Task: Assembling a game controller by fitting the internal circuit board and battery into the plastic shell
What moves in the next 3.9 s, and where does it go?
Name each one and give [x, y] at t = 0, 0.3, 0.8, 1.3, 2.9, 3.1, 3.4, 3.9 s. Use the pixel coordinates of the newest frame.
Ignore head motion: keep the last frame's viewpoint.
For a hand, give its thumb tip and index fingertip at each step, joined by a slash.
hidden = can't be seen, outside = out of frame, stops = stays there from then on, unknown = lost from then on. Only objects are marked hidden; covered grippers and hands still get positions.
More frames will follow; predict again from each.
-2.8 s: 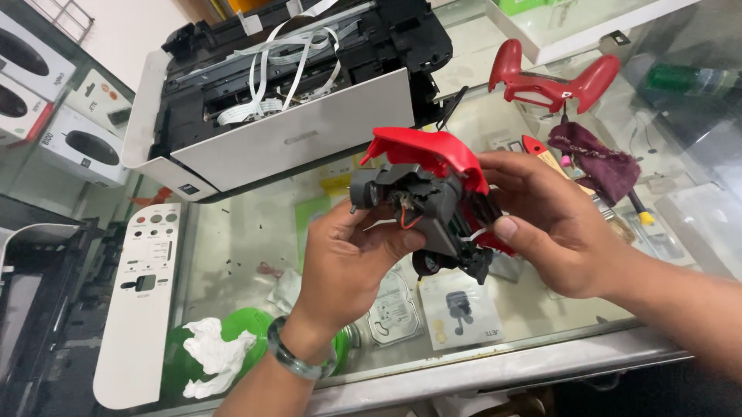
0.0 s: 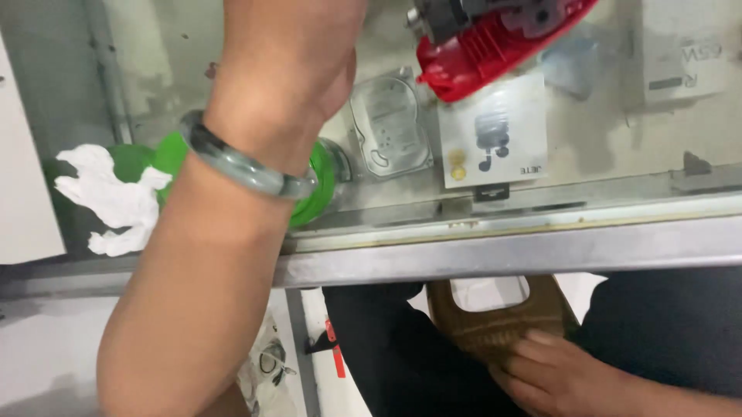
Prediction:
open red game controller with circuit board and battery: [499, 29] outside outside outside outside outside [485, 26] [529, 65]
left hand: outside outside outside outside outside outside outside [527, 62]/outside
right hand: [506, 377]/[496, 362] [409, 260]/[409, 256] [336, 178]/[335, 174] [362, 174]/[360, 170] unknown

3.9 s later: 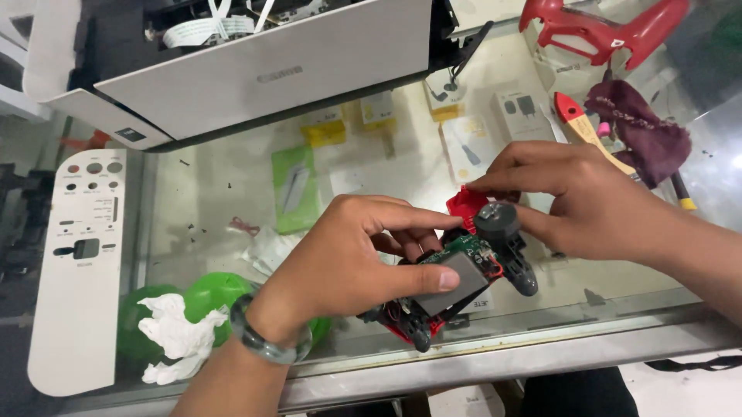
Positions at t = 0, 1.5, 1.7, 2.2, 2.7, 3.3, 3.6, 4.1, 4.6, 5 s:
open red game controller with circuit board and battery: [458, 272] [443, 227] [444, 227] [444, 226] [442, 223] [442, 221] [440, 221] stops
left hand: [453, 282]/[462, 224] [444, 218]/[427, 179] [445, 220]/[428, 178] [445, 218]/[426, 180] [444, 216]/[426, 178] [446, 213]/[430, 176] [445, 213]/[431, 175] [441, 208]/[424, 172] stops
right hand: [492, 204]/[468, 191] [494, 219]/[478, 213] [498, 217]/[478, 211] [511, 206]/[492, 215] [519, 207]/[483, 208] [504, 211]/[486, 212] [503, 213]/[489, 216] [517, 206]/[487, 206] [511, 202]/[480, 206] [509, 204]/[483, 209]

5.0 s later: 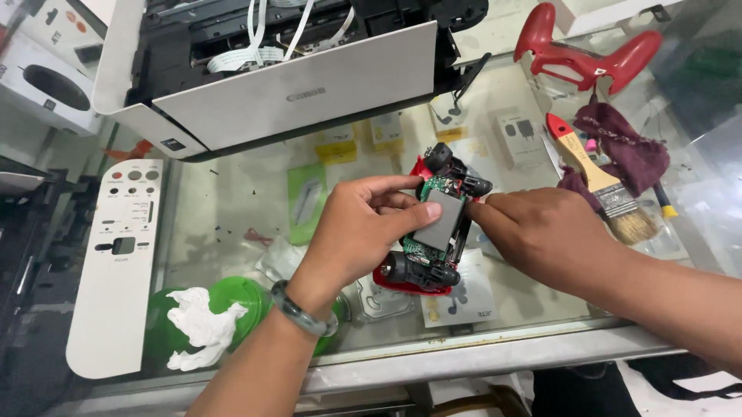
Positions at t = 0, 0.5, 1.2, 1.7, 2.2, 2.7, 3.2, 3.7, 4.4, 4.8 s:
right hand: [502, 210]/[479, 214] [504, 203]/[502, 225] [478, 202]/[481, 200] [478, 196]/[486, 204] [492, 198]/[485, 210] [477, 205]/[472, 197] [474, 200]/[485, 204] [486, 201]/[473, 195] [503, 186]/[470, 139] [484, 194]/[462, 163]

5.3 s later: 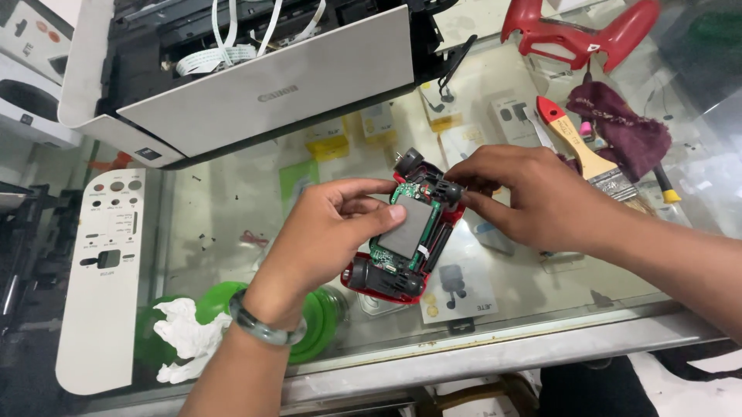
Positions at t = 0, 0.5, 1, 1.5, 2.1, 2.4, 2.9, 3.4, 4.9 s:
open red game controller with circuit board and battery: [406, 227] [404, 236] [404, 239] [401, 239] [405, 250] [407, 254] [404, 257] [410, 262] [414, 267]
left hand: [402, 214]/[402, 189] [403, 223]/[408, 198] [403, 226]/[409, 205] [402, 224]/[408, 204] [405, 237]/[413, 209] [406, 242]/[417, 215] [404, 243]/[411, 215] [407, 253]/[418, 225] [418, 264]/[418, 235]
right hand: [460, 198]/[445, 179] [463, 211]/[447, 189] [461, 216]/[445, 193] [462, 208]/[446, 196] [460, 197]/[420, 149] [460, 202]/[432, 182] [458, 206]/[428, 179] [459, 207]/[429, 189] [461, 256]/[448, 214]

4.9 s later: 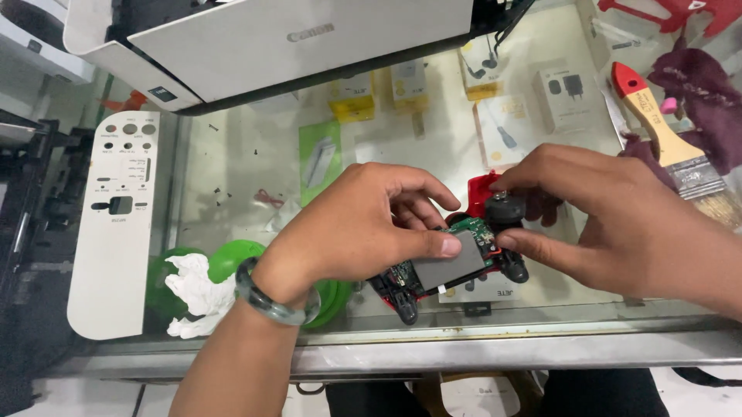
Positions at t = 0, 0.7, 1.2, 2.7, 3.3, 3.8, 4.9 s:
open red game controller with circuit board and battery: [450, 251] [462, 239] [473, 242] [540, 158] [531, 174] [531, 176] [517, 179]
left hand: [458, 250]/[458, 217] [474, 228]/[461, 208] [487, 243]/[469, 223] [461, 190]/[444, 100] [460, 197]/[443, 108] [510, 220]/[442, 123] [502, 196]/[446, 138]
right hand: [504, 245]/[495, 195] [496, 243]/[505, 165] [493, 248]/[506, 232] [563, 165]/[573, 163] [559, 195]/[559, 155] [553, 223]/[573, 186] [546, 213]/[563, 198]

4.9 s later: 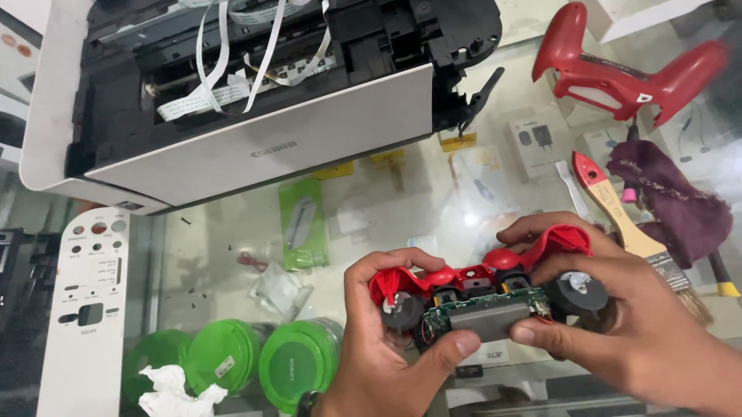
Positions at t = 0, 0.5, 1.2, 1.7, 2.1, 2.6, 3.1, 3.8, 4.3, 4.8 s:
open red game controller with circuit board and battery: [485, 301] [487, 300] [485, 299] [479, 280] [470, 272] [465, 274] [470, 273] [480, 263] [485, 257] [482, 263]
left hand: [468, 338]/[412, 264] [468, 340]/[407, 276] [456, 332]/[402, 267] [437, 304]/[410, 242] [439, 294]/[406, 236] [445, 290]/[399, 226] [437, 294]/[395, 222] [457, 319]/[387, 207] [457, 309]/[395, 207] [388, 274]/[383, 200]
right hand: [516, 329]/[532, 307] [513, 326]/[536, 295] [516, 324]/[528, 297] [501, 292]/[501, 252] [494, 278]/[500, 235] [492, 279]/[519, 230] [494, 261]/[514, 252] [512, 230]/[527, 247] [526, 220]/[509, 250] [514, 232]/[507, 239]

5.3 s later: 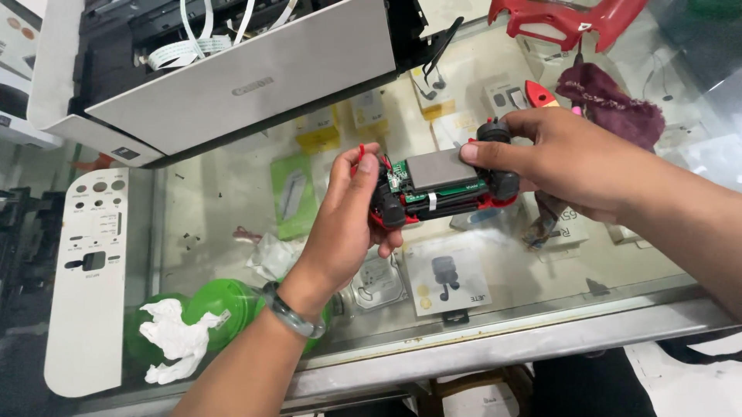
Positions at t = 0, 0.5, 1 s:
open red game controller with circuit board and battery: [441, 177] [436, 182] [437, 203]
left hand: [372, 160]/[382, 154] [404, 186]/[379, 155] [427, 240]/[411, 191]
right hand: [462, 149]/[483, 161] [462, 166]/[493, 153] [472, 214]/[479, 162]

